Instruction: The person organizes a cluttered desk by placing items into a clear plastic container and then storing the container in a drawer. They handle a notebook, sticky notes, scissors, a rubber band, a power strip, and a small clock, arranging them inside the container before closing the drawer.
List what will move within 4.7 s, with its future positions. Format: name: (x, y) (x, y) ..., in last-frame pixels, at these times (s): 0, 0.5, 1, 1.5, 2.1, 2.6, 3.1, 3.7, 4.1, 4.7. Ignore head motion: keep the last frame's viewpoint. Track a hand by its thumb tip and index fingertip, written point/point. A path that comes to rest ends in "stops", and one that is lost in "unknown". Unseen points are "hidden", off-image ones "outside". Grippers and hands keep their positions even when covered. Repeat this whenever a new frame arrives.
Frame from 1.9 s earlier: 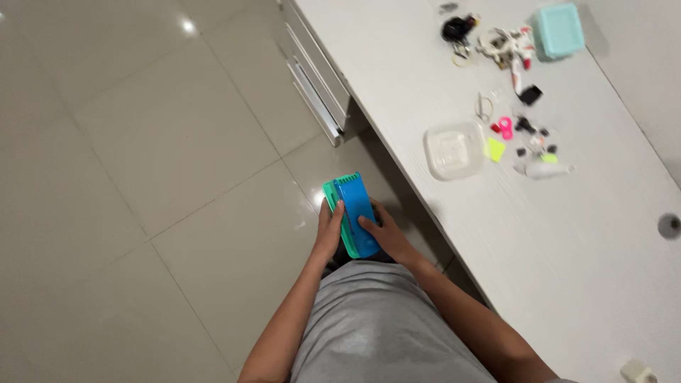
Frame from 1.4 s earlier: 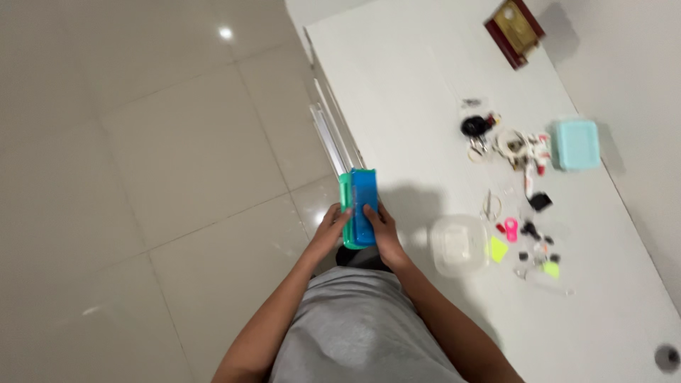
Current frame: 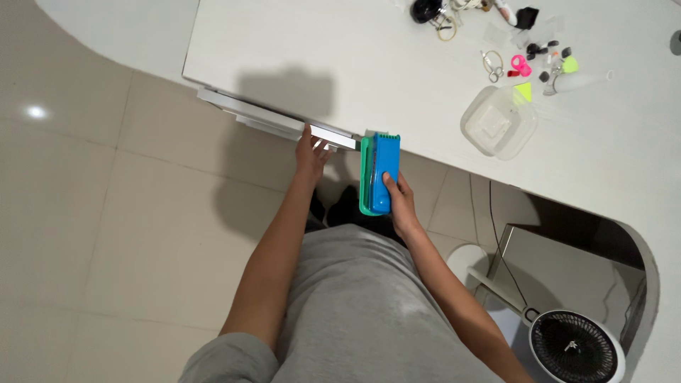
blue and green pencil case: (380, 174) (391, 177) (355, 170) (354, 176) (335, 170) (329, 182) (347, 208) (347, 208) hidden hidden
white desk drawer: (279, 119) (315, 134) (311, 148) (311, 148) (311, 148) (311, 148) (323, 215) (348, 191) (404, 171) hidden
left hand: (306, 127)/(314, 130) (333, 167)/(327, 169) (343, 177)/(334, 170) (347, 189)/(342, 177) (331, 183)/(328, 178) (320, 208)/(318, 193) (283, 240)/(272, 223) (293, 179)/(289, 174) (306, 129)/(310, 130) (351, 119)/(346, 133)
right hand: (386, 175)/(383, 167) (397, 177)/(395, 164) (356, 167)/(362, 159) (354, 180)/(363, 172) (334, 179)/(346, 173) (323, 204)/(340, 190) (348, 271)/(351, 246) (373, 212)/(368, 208) (411, 186)/(406, 177) (439, 174)/(423, 169)

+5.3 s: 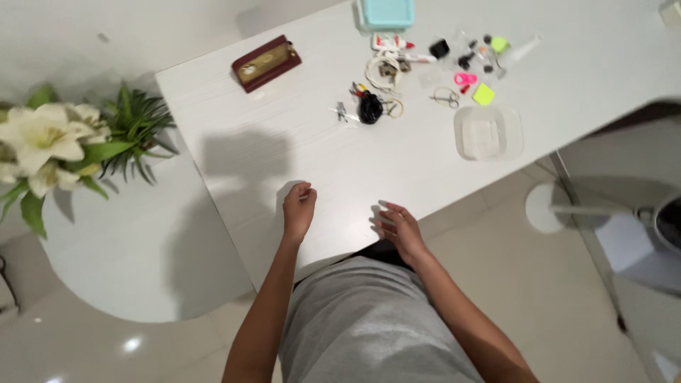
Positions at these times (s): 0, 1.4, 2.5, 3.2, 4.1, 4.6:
small clear plastic container: (488, 133) (460, 118) (455, 107) (463, 100) stops
left hand: (313, 189)/(309, 184) (462, 132)/(443, 119) (453, 114)/(440, 107) (552, 71)/(548, 65) (674, 60)/(669, 61) outside/(676, 28)
right hand: (390, 210)/(385, 206) (506, 123)/(504, 112) (509, 121)/(503, 109) (589, 97)/(582, 90) outside outside

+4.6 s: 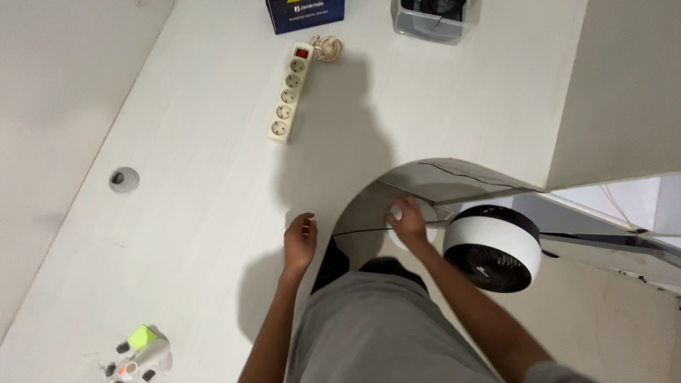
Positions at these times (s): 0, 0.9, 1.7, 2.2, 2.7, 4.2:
large clear plastic bin: (434, 15) outside (319, 185) (264, 242) (236, 253) (236, 253)
navy spiral-bound desk calendar: (305, 13) (305, 13) (305, 13) (305, 13) (305, 13) (282, 192)
left hand: (312, 222)/(312, 215) (293, 220)/(287, 216) (291, 229)/(286, 226) (222, 271)/(214, 267) (200, 296)/(183, 311) (280, 237)/(260, 236)
right hand: (390, 216)/(391, 206) (445, 39)/(442, 32) (304, 241)/(299, 236) (279, 225)/(276, 213) outside (335, 178)/(332, 169)

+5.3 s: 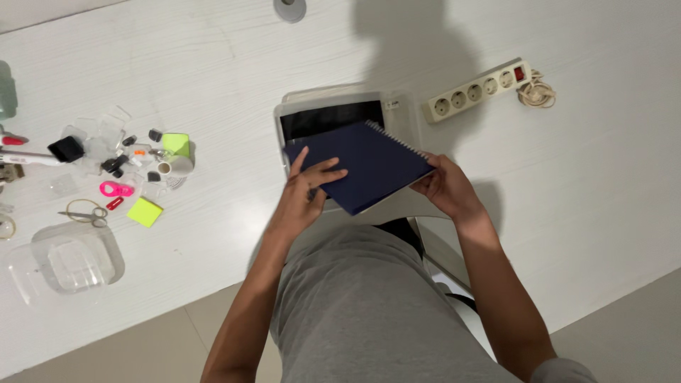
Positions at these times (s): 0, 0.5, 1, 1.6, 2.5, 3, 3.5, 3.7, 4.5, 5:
large clear plastic bin: (346, 133) (346, 133) (358, 151) (359, 142) (314, 187) (264, 214) (249, 200) stops
navy spiral-bound desk calendar: (360, 166) (347, 149) (339, 145) (341, 137) (294, 178) stops
white tapered bottle: (177, 167) (177, 167) (177, 167) (177, 167) (177, 167) (177, 167) (82, 188) (149, 172) (276, 176) (273, 169)
left hand: (321, 188)/(336, 177) (304, 178)/(318, 169) (327, 180)/(322, 163) (324, 181)/(319, 155) (271, 254)/(253, 238) (217, 277)/(189, 253) (173, 273)/(170, 253) (155, 248)/(143, 230) (204, 220)/(207, 199) (203, 237)/(198, 213)
right hand: (429, 153)/(410, 157) (400, 176)/(399, 155) (381, 180)/(394, 164) (380, 175)/(396, 161) (348, 212)/(355, 189) (240, 209)/(240, 185) (143, 161)/(137, 148) (204, 157)/(209, 140) (283, 183)/(278, 158) (272, 176)/(270, 159)

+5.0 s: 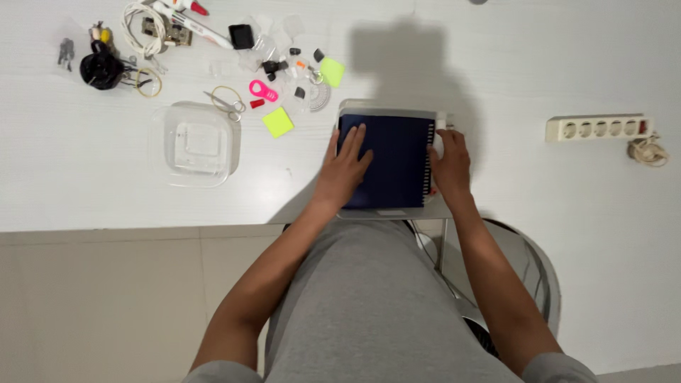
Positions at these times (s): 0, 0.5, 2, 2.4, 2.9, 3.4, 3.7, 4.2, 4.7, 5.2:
white tapered bottle: (439, 140) (468, 147) stops
neon yellow sticky note pad: (278, 121) (288, 117) (395, 185) (396, 182) (404, 186) (407, 178) (411, 177) (416, 182) (448, 189) (443, 185)
left hand: (358, 175)/(369, 152) (290, 143)/(281, 117) (415, 202)/(421, 179) (411, 201)/(415, 174) (422, 206)/(433, 177) (423, 193)/(425, 165) (425, 187)/(423, 162) (424, 179)/(421, 176) (407, 183)/(406, 169) (408, 183)/(409, 173)
right hand: (433, 146)/(439, 130) (407, 158)/(418, 137) (423, 189)/(417, 181) (427, 187)/(424, 174) (423, 191)/(427, 176) (436, 183)/(428, 180) (437, 182)/(431, 180) (442, 186)/(446, 174) (471, 190)/(474, 184) (468, 183)/(468, 181)

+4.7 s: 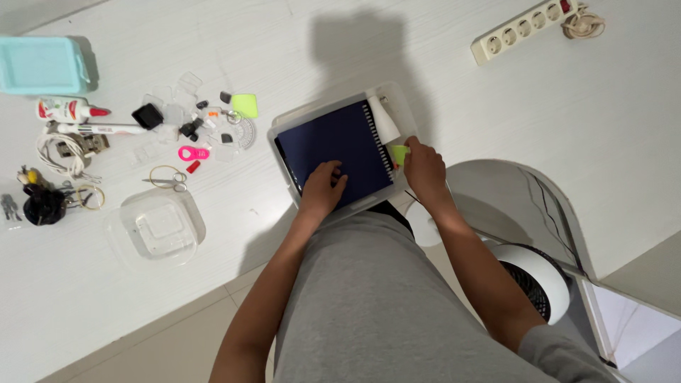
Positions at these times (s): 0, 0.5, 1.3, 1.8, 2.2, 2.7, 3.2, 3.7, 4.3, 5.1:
small metal scissors: (167, 181) (167, 181) (167, 181) (167, 181) (174, 182) (182, 185) (302, 172) (361, 151) (365, 122) (343, 129)
tan rubber band: (165, 177) (165, 177) (165, 177) (165, 177) (165, 177) (165, 177) (165, 177) (165, 177) (165, 177) (184, 182)
left hand: (344, 177)/(339, 163) (346, 175)/(344, 165) (336, 174)/(335, 162) (226, 172)/(221, 164) (204, 177)/(184, 162) (225, 182)/(209, 175) (308, 174)/(298, 167) (344, 160)/(338, 155) (313, 159)/(311, 156) (207, 180)/(208, 177)
right hand: (407, 153)/(407, 145) (403, 147)/(404, 143) (390, 155)/(399, 161) (379, 154)/(386, 149) (364, 157)/(371, 146) (358, 160)/(363, 146) (332, 149)/(320, 158) (371, 152)/(367, 136) (369, 133)/(379, 109) (357, 143)/(360, 133)

